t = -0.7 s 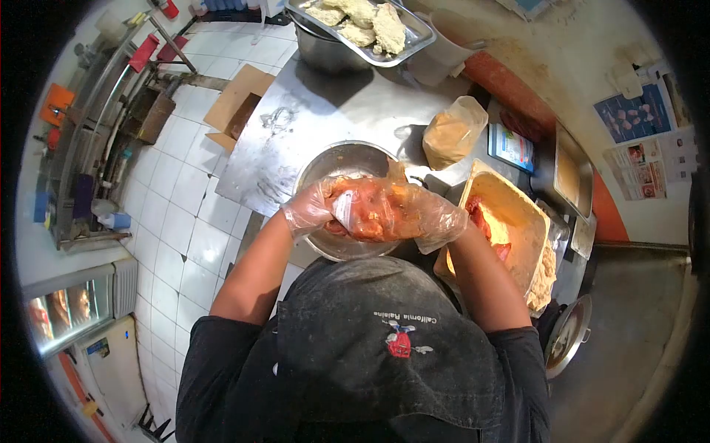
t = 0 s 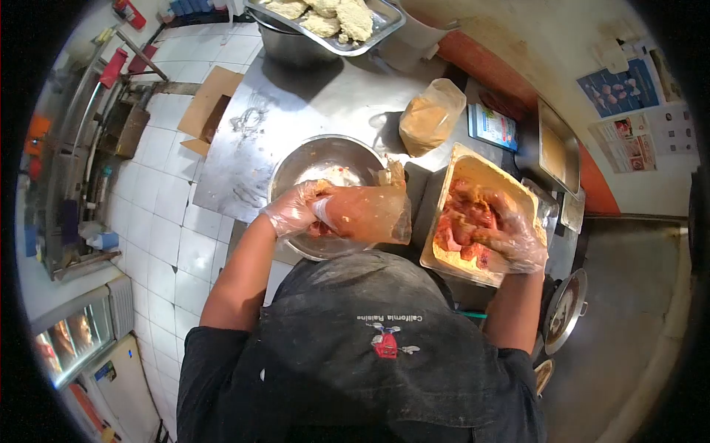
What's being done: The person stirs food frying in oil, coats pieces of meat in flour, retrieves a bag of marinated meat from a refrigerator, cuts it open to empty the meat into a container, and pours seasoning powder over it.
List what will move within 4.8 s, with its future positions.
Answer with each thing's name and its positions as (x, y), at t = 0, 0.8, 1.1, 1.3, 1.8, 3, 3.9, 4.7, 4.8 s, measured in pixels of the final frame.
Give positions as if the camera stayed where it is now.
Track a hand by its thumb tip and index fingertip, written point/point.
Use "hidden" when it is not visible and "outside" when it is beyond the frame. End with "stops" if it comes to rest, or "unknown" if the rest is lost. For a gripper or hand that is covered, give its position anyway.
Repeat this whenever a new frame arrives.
clear plastic bag of marinated meat: (357, 214) (359, 216) (365, 218) (358, 218) (368, 219) (342, 206) (355, 206) (338, 194) (340, 182)
handful of red marinated meat: (470, 213) (488, 224) (488, 224) (488, 224) (488, 224) hidden hidden hidden hidden
piece of red marinated meat: hidden hidden hidden (370, 212) (418, 215) (413, 217) hidden hidden hidden
piece of dark red marinated meat: hidden hidden hidden hidden hidden hidden (393, 207) (409, 198) (457, 198)
left hand: (334, 215)/(343, 198) (342, 207)/(348, 194) (338, 212)/(344, 199) (338, 203)/(343, 198) (324, 211)/(340, 196) (292, 196)/(303, 179) (333, 223)/(334, 184) (306, 198)/(313, 192) (302, 194)/(309, 184)
right hand: (468, 235)/(468, 197) (369, 226)/(368, 210) (367, 240)/(364, 219) (363, 250)/(358, 226) (411, 205)/(383, 200) (412, 219)/(406, 204) (388, 218)/(375, 189) (414, 213)/(404, 187) (463, 217)/(462, 186)

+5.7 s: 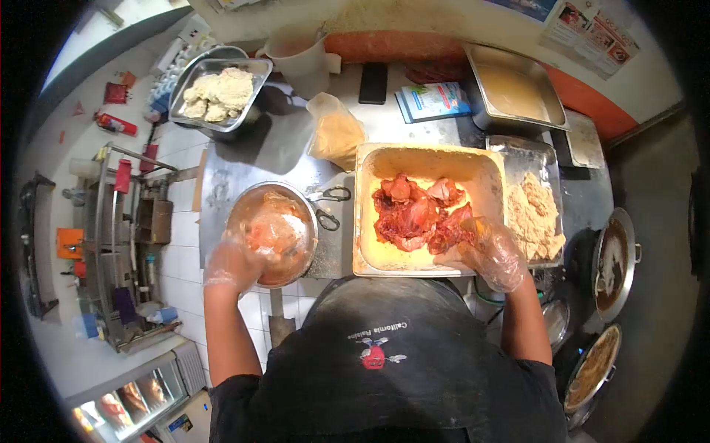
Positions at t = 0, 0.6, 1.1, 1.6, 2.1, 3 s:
plastic bag of seasoning powder: (335, 133) (336, 111) (536, 202) (509, 212) (451, 170) (497, 199)
piece of dark red marinated meat: (455, 230) (469, 241) (469, 241) (469, 241) (469, 241) hidden
left hand: (271, 254)/(244, 226) (331, 69)/(320, 73) (575, 168)/(560, 156) (430, 194)/(427, 190) (373, 175)/(366, 171) (403, 194)/(395, 192)
right hand: (466, 245)/(465, 228) (498, 258)/(497, 235) (549, 240)/(563, 172) (547, 240)/(562, 183) (494, 190)/(505, 132) (552, 234)/(561, 166)

